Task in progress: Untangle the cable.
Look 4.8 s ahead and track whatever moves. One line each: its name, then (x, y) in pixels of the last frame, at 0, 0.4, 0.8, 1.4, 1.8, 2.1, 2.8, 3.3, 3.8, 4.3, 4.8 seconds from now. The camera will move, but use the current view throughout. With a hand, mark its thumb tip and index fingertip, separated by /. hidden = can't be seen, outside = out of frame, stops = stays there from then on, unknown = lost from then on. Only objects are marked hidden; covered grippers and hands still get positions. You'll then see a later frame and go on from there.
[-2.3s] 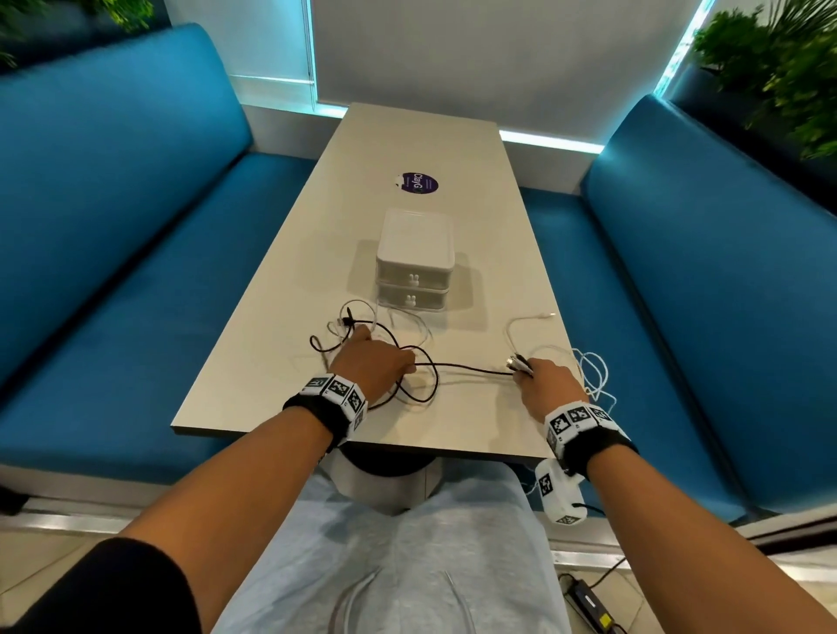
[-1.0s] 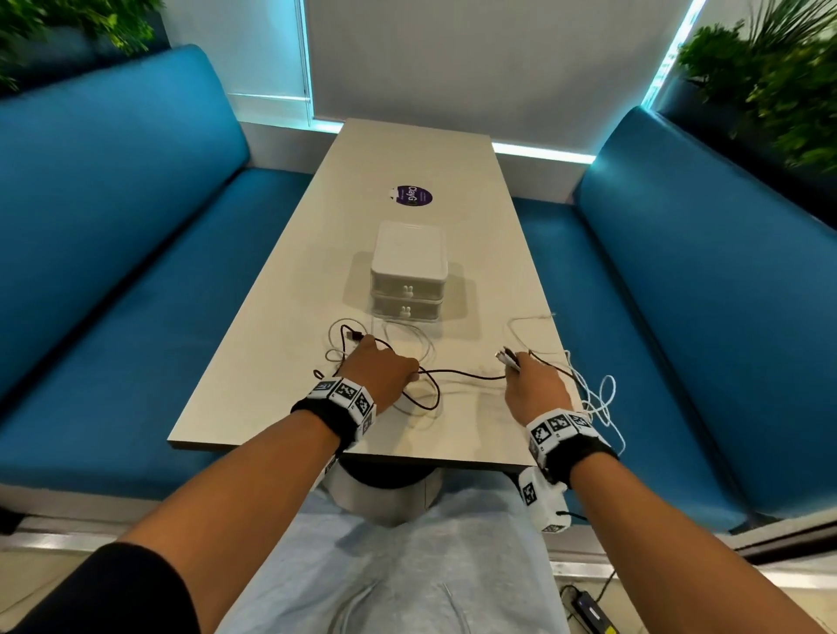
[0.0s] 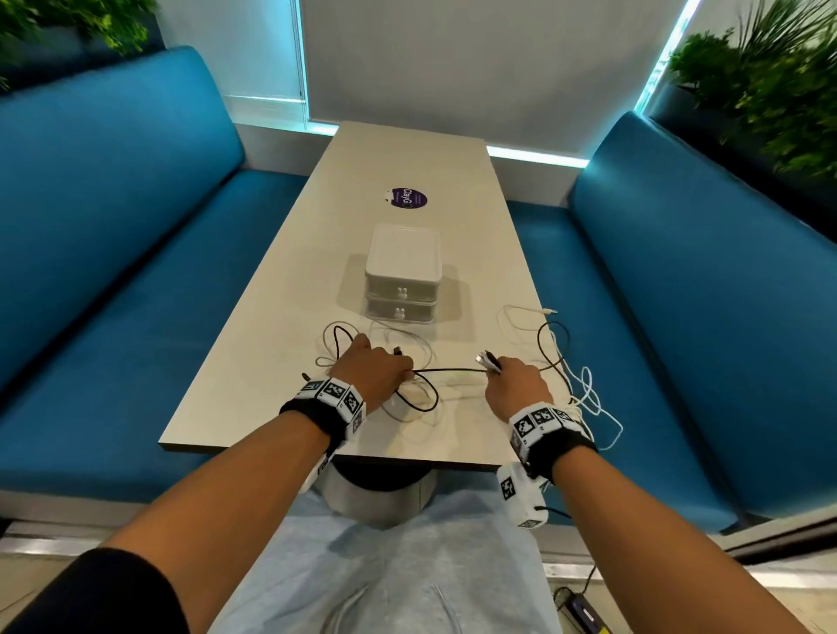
bunch of white and black cables: (556, 382) (547, 385) (561, 380) (555, 387) (558, 387) (564, 385) (567, 388) (576, 390) (571, 388) (573, 388) (567, 375)
black cable: (458, 370) (491, 366) (459, 369) (502, 367) (493, 373) (468, 373) (468, 381) (477, 378) (473, 378) (483, 376) (510, 365)
black cable: (340, 348) (340, 348) (340, 348) (340, 348) (342, 349) (339, 355) (337, 358) (336, 367) (337, 376) (353, 364) (359, 370)
left hand: (406, 366)/(396, 373) (427, 370)/(413, 374) (405, 364)/(398, 369) (420, 375)/(409, 373) (392, 384)/(411, 370) (384, 384)/(416, 359) (400, 380)/(419, 346) (397, 369)/(406, 360) (385, 381)/(418, 342) (408, 371)/(415, 366) (396, 377)/(403, 345)
right hand: (493, 369)/(494, 376) (438, 376)/(435, 380) (484, 370)/(478, 378) (449, 381)/(450, 384) (467, 384)/(458, 391) (485, 380)/(480, 391) (488, 386)/(483, 399) (511, 383)/(506, 396) (501, 388)/(494, 400) (528, 386)/(520, 395) (568, 377)/(572, 386)

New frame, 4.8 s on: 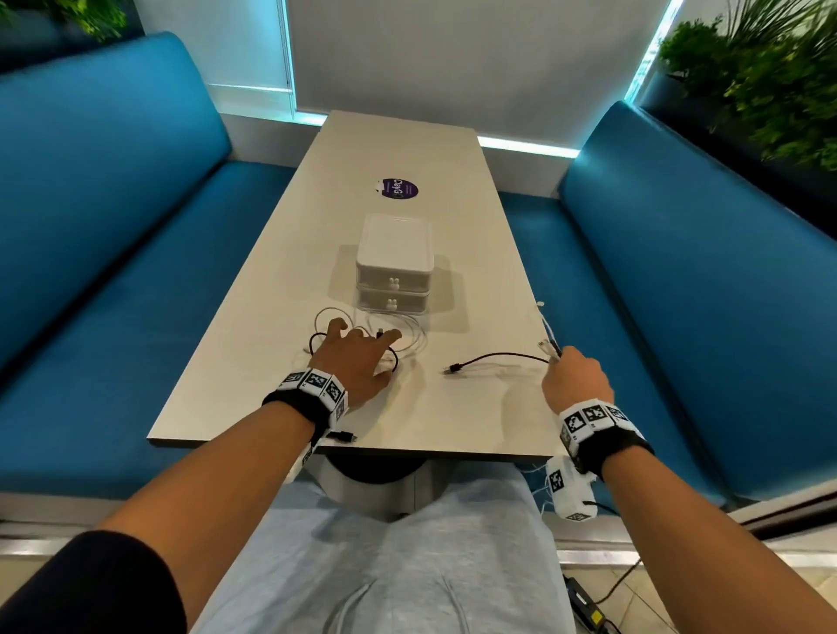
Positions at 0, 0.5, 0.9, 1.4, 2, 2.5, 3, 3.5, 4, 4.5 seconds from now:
bunch of white and black cables: (560, 363) (548, 384) (542, 397) (530, 385) (526, 409) (523, 397) (522, 399) (544, 386) (531, 395) (537, 391)
black cable: (504, 354) (496, 325) (502, 320) hidden hidden hidden hidden hidden hidden hidden
black cable: (351, 356) (344, 349) (347, 350) (366, 361) (348, 374) (400, 349) (405, 347) (409, 375) (402, 357) (421, 380)
thin white cable: (373, 327) (362, 329) (367, 327) (385, 337) (354, 343) stops
left hand: (389, 368)/(395, 335) (369, 334)/(376, 302) (379, 334)/(384, 297) (359, 348)/(384, 316) (338, 444)/(340, 434) (408, 358)/(405, 364) (419, 380)/(413, 394) (408, 383)/(403, 394) (424, 388)/(416, 385) (419, 378)/(405, 383)
right hand: (560, 365)/(564, 373) (504, 377)/(507, 382) (438, 394)/(429, 385) (489, 365)/(495, 377) (445, 382)/(446, 394) (432, 343)/(416, 365) (426, 353)/(422, 368) (490, 347)/(488, 361) (418, 355)/(423, 374) (474, 353)/(479, 363)

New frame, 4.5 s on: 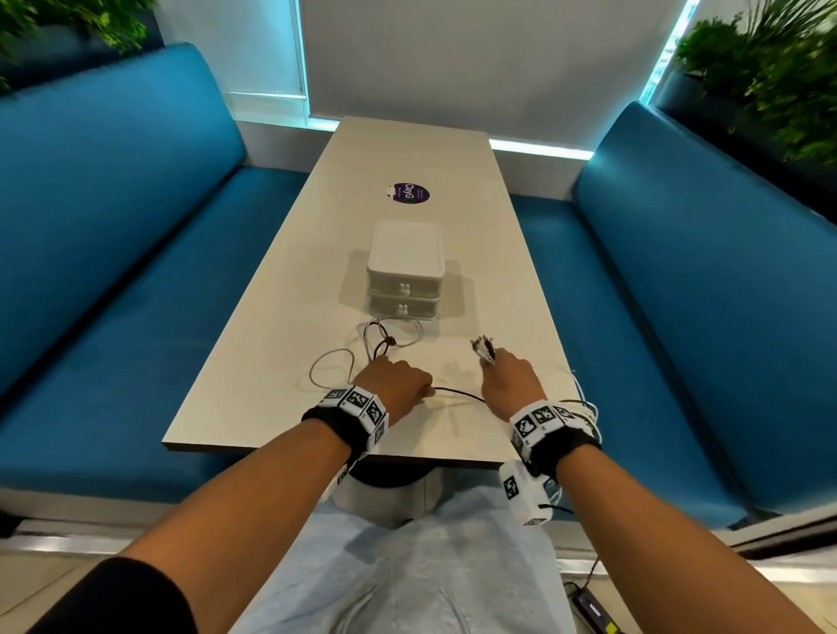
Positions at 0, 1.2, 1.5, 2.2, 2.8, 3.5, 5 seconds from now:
black cable: (432, 387) (437, 397) (437, 373) (462, 376) (447, 381) (462, 367) (472, 368)
left hand: (429, 385)/(415, 390) (418, 396)/(412, 408) (437, 386)/(439, 393) (412, 382)/(414, 388) (433, 379)/(428, 391) (418, 366)/(418, 371) (450, 381)/(472, 342)
right hand: (485, 360)/(491, 370) (469, 361)/(476, 338) (455, 386)/(455, 394) (525, 377)/(526, 381) (456, 383)/(451, 392) (498, 362)/(499, 365) (491, 369)/(486, 375)

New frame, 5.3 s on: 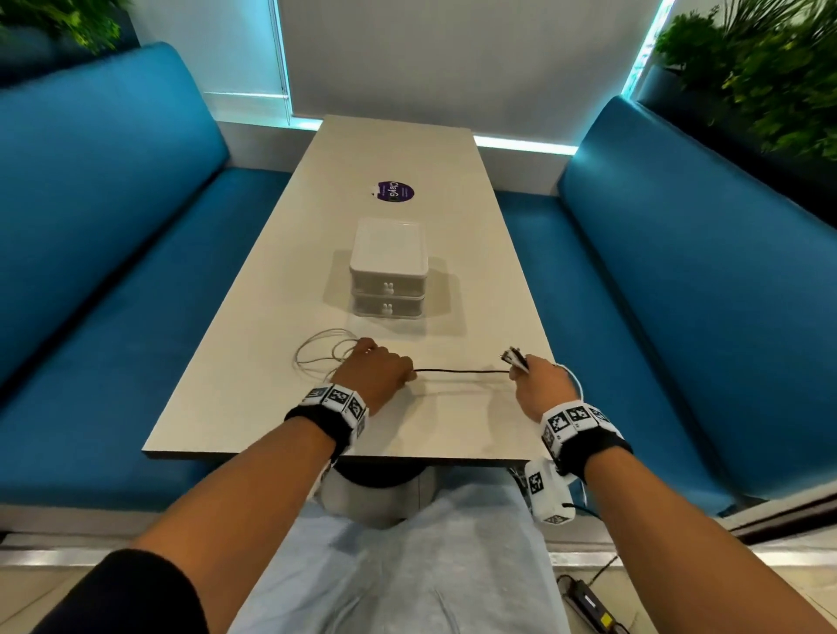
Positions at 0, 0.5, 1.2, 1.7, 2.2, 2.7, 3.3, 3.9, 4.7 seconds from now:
bunch of white and black cables: (556, 390) (537, 400) (539, 396) (532, 395) (537, 391) (539, 390) (543, 391) (528, 395) (529, 398)
black cable: (460, 371) (491, 357) (483, 365) (492, 363) (504, 360) (493, 360) (542, 336) (525, 328) (527, 326)
thin white cable: (330, 353) (330, 353) (330, 353) (330, 353) (384, 416) (370, 412) (379, 371) (356, 358) (367, 377)
left hand: (406, 371)/(406, 373) (433, 372)/(434, 381) (419, 378)/(414, 377) (426, 379)/(418, 378) (410, 371)/(423, 365) (394, 368)/(399, 358) (364, 324)/(367, 315) (301, 354)/(318, 338) (397, 359)/(415, 353)
right hand: (520, 372)/(517, 376) (452, 376)/(449, 374) (461, 370)/(462, 366) (447, 378)/(452, 373) (469, 367)/(471, 369) (478, 364)/(479, 368) (484, 362)/(491, 372) (457, 371)/(459, 378) (446, 361)/(437, 373)

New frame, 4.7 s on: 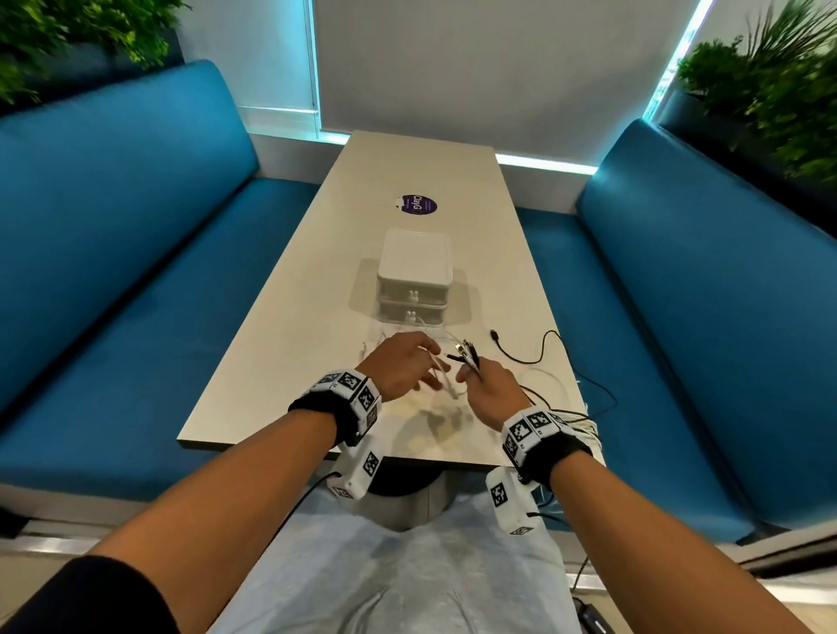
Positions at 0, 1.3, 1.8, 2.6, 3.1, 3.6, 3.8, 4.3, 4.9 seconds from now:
bunch of white and black cables: (549, 408) (555, 412) (565, 393) (556, 401) (555, 402) (550, 408) (560, 403) (549, 403) (562, 401)
thin white cable: (434, 359) (414, 376) (449, 370) (438, 371) (435, 385) (429, 376) (439, 380) (454, 386) (451, 381)
left hand: (422, 364)/(439, 359) (460, 396)/(440, 413) (445, 356)/(420, 381) (444, 371)/(420, 382) (447, 382)/(433, 392) (446, 383)/(436, 395) (416, 375)/(401, 388) (446, 386)/(429, 400) (428, 375)/(412, 385)
right hand: (468, 368)/(458, 380) (470, 374)/(466, 380) (514, 364)/(517, 367) (471, 376)/(473, 384) (481, 366)/(473, 372) (465, 389)/(459, 396) (491, 385)/(488, 389) (474, 361)/(464, 362) (483, 380)/(476, 390)

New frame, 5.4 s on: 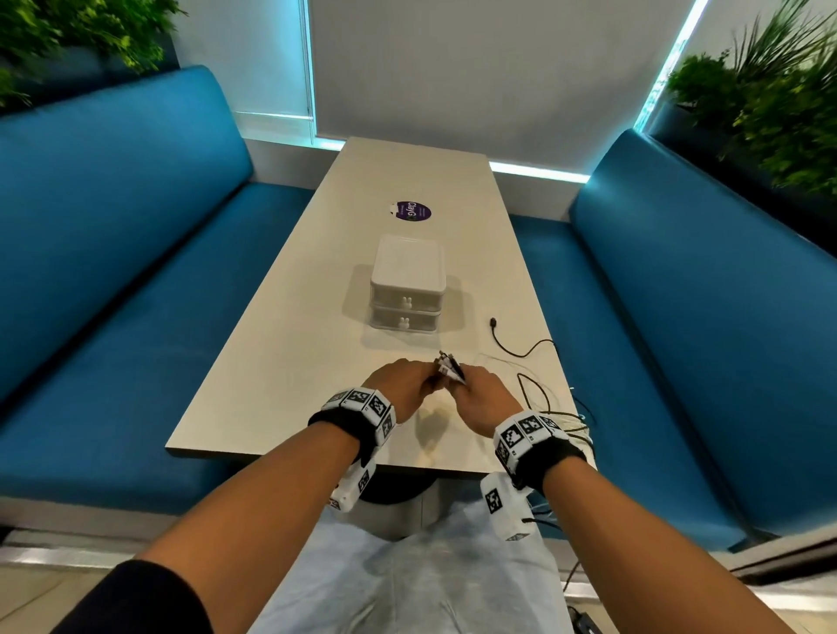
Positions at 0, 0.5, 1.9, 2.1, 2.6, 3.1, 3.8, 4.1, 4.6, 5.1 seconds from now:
bunch of white and black cables: (539, 412) (552, 407) (537, 410) (539, 409) (550, 412) (517, 394) (507, 396) (504, 394) (496, 385) (437, 347)
thin white cable: (442, 379) (448, 394) (452, 404) (452, 400) (455, 408) (445, 434) (431, 429) (427, 429) (433, 439) (437, 447)
left hand: (443, 378)/(435, 385) (399, 386)/(393, 400) (444, 385)/(447, 393) (435, 381)/(422, 394) (436, 416)/(425, 431) (462, 345)/(455, 355) (416, 331)/(401, 354) (423, 327)/(408, 346) (435, 326)/(435, 360) (401, 278)/(427, 312)
right hand: (449, 380)/(446, 383) (493, 391)/(499, 398) (461, 383)/(454, 386) (468, 390)/(460, 399) (483, 396)/(486, 394) (446, 370)/(446, 377) (415, 365)/(427, 380) (420, 364)/(425, 377) (432, 356)/(428, 368) (422, 359)/(424, 364)

